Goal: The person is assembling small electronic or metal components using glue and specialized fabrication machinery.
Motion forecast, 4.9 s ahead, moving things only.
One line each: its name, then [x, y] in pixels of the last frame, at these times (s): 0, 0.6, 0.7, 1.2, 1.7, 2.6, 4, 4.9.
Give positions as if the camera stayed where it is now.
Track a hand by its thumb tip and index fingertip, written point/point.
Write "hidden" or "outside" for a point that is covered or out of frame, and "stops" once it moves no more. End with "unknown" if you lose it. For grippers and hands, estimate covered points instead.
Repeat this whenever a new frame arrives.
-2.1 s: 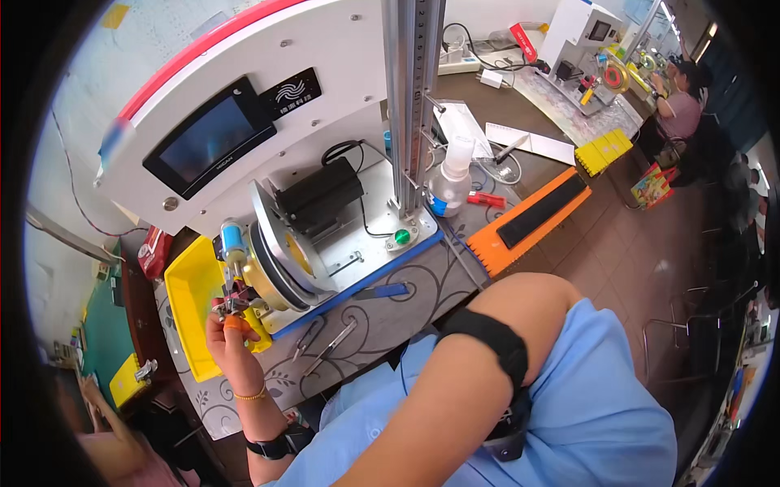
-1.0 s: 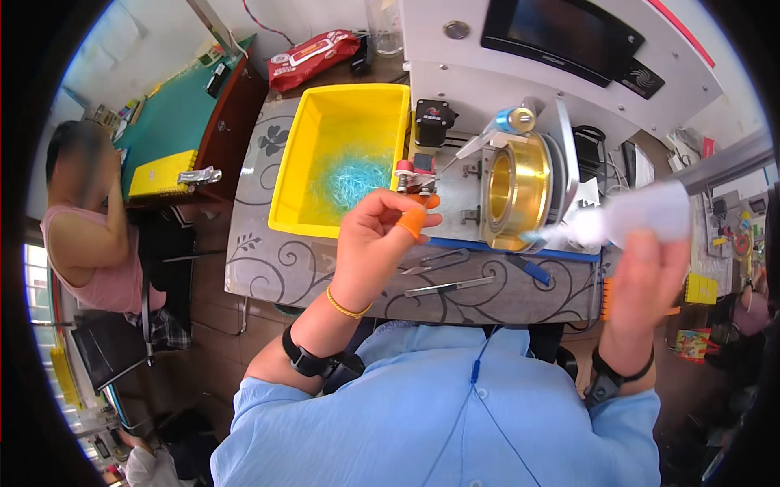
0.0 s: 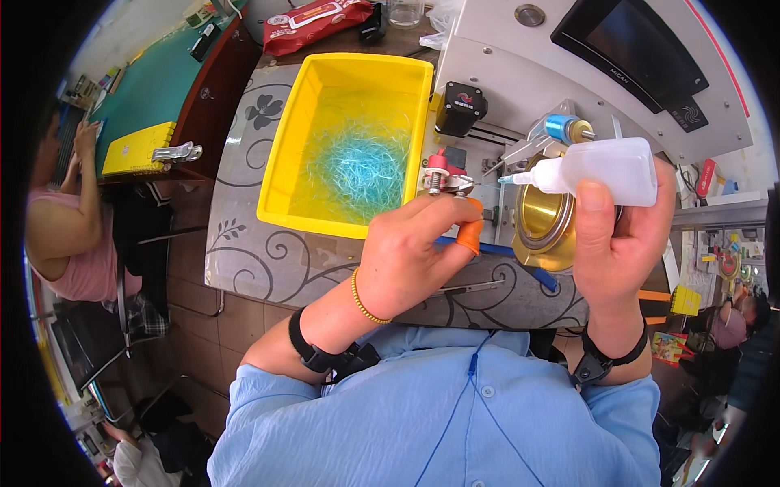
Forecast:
white plastic glue bottle: [597, 172] [608, 174] [608, 172] [602, 178] [700, 281] [672, 241] stops
silver craft knife: [468, 287] [468, 287] [468, 287] [468, 287] [468, 287] [431, 293] [559, 278] [541, 278]
left hand: [464, 228]/[468, 217] [469, 227]/[472, 216] [467, 227]/[472, 216] [465, 225]/[469, 213] [428, 218]/[427, 211] [462, 164]/[461, 150] [498, 147]/[495, 148] [497, 143]/[493, 146]
right hand: [579, 193]/[606, 151] [595, 189]/[623, 153] [595, 186]/[621, 154] [587, 197]/[615, 166] [701, 283]/[708, 278] [442, 308]/[438, 286] [530, 304]/[570, 276] [518, 294]/[544, 265]

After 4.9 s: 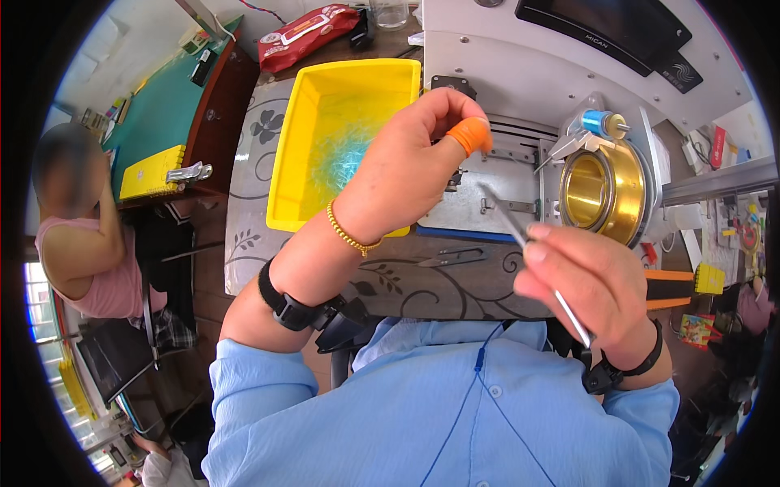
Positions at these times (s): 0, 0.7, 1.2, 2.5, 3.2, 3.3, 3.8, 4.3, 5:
silver craft knife: [536, 259] [496, 262] [476, 263] stops
left hand: [483, 128]/[482, 133] [338, 138]/[335, 113] [416, 196]/[424, 157] [657, 213]/[660, 209] [651, 232]/[649, 240] [651, 239]/[647, 243] [630, 326]/[660, 300] [600, 319]/[638, 288] [604, 317]/[640, 288]
right hand: [517, 278]/[536, 245] [496, 186]/[509, 170] [490, 172]/[498, 166] [697, 208]/[692, 202] [714, 202]/[702, 194] [715, 195]/[704, 186] [719, 424]/[725, 413] [676, 304]/[674, 304] [660, 311]/[658, 311]

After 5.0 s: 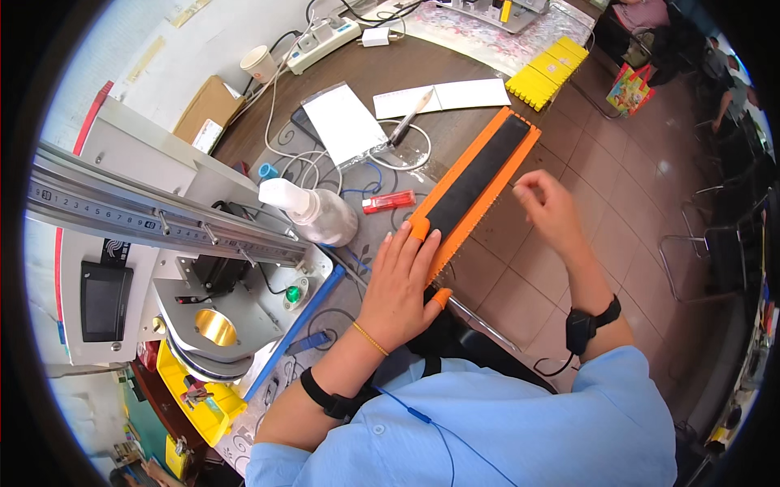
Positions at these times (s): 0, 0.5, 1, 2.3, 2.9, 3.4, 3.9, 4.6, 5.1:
left hand: [444, 294]/[437, 233] [445, 294]/[439, 234] [448, 289]/[444, 229] [269, 246]/[296, 234] [313, 264]/[335, 258] [339, 342]/[356, 342] [220, 349]/[226, 318] [239, 386]/[232, 382] [225, 403]/[220, 402]
right hand: [521, 188]/[524, 188] [508, 200]/[512, 195] [593, 249]/[600, 248] [217, 172]/[230, 165] [249, 186]/[260, 181] [309, 242]/[311, 247] [254, 298]/[250, 296] [273, 409]/[246, 400] [203, 380]/[199, 379]

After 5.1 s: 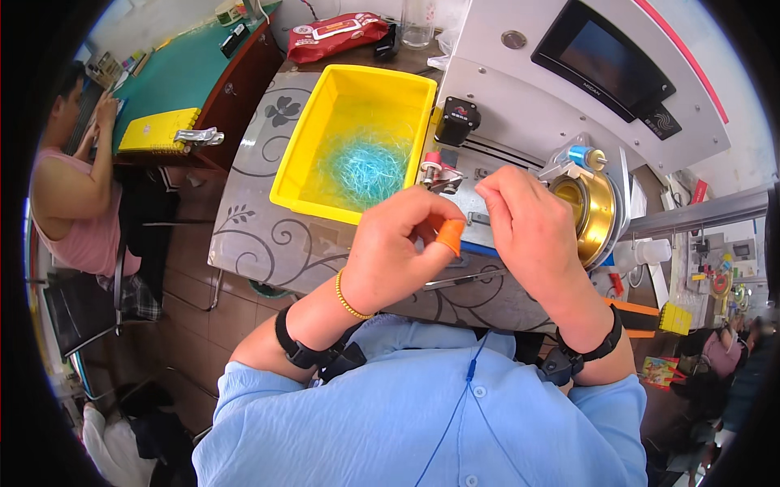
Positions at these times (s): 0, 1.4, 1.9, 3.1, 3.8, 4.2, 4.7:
left hand: [449, 225]/[451, 220] [514, 209]/[525, 200] [500, 197]/[504, 196] [429, 192]/[427, 194] [413, 190]/[407, 193] [403, 196]/[408, 191] [413, 194]/[407, 193]
right hand: [485, 192]/[501, 194] [549, 189]/[554, 180] [549, 218]/[556, 191] [525, 319]/[533, 307] [518, 317]/[526, 317] stops

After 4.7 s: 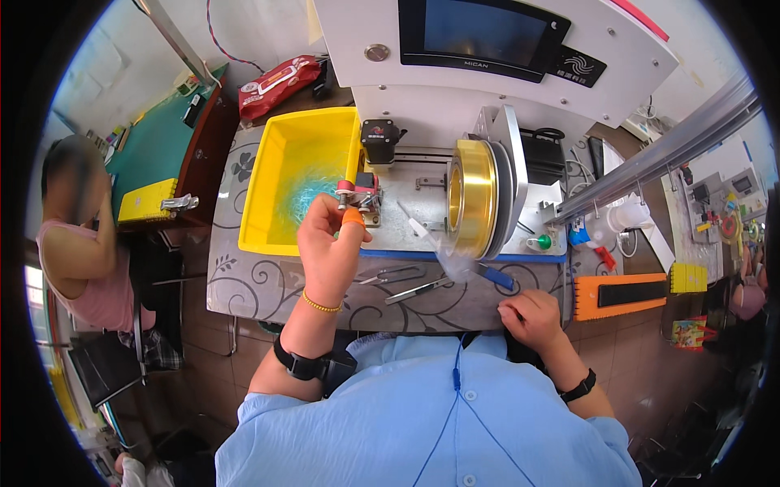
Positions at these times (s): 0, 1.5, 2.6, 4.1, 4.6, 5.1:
white plastic glue bottle: [631, 215] [631, 215] [686, 231] [464, 146] [458, 146] [477, 144]
left hand: [352, 218]/[346, 219] [357, 219]/[350, 218] [376, 233]/[370, 228] [388, 241]/[385, 232] stops
right hand: [500, 309]/[509, 309] [505, 302]/[512, 303] [689, 233]/[687, 223] [439, 162]/[471, 109] [429, 168]/[466, 108] [452, 158]/[475, 118]

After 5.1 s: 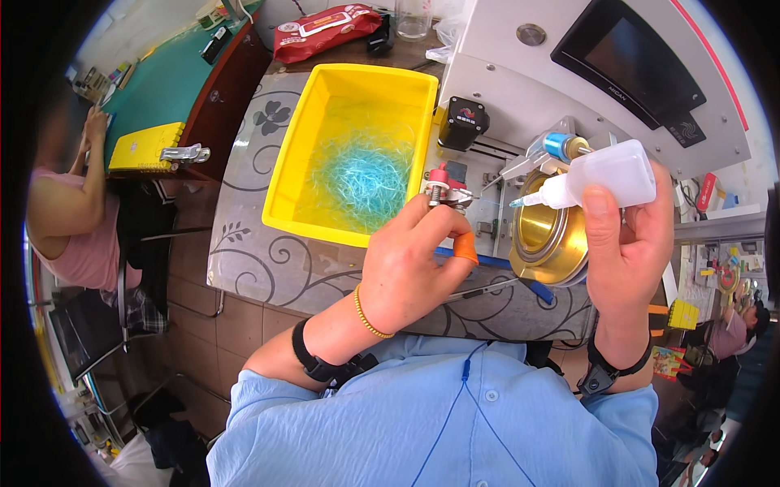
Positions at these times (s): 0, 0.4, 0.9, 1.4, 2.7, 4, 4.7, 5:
white plastic glue bottle: [600, 179] [601, 173] [733, 318] [669, 259] stops
silver craft knife: [483, 290] [483, 290] [483, 290] [483, 290] [587, 325] [487, 312] [452, 300] [452, 300]
left hand: [461, 244]/[460, 236] [452, 242]/[455, 236] [435, 238]/[436, 234] [437, 227]/[437, 221] [497, 188]/[496, 183] [454, 139]/[452, 135] [351, 169]/[369, 140] [363, 192]/[380, 189]
right hand: [588, 193]/[608, 153] [584, 187]/[607, 151] [738, 327]/[743, 295] [659, 313]/[666, 303] [552, 317]/[568, 307] [489, 320]/[494, 297] [577, 158]/[582, 134] [515, 208]/[517, 193]

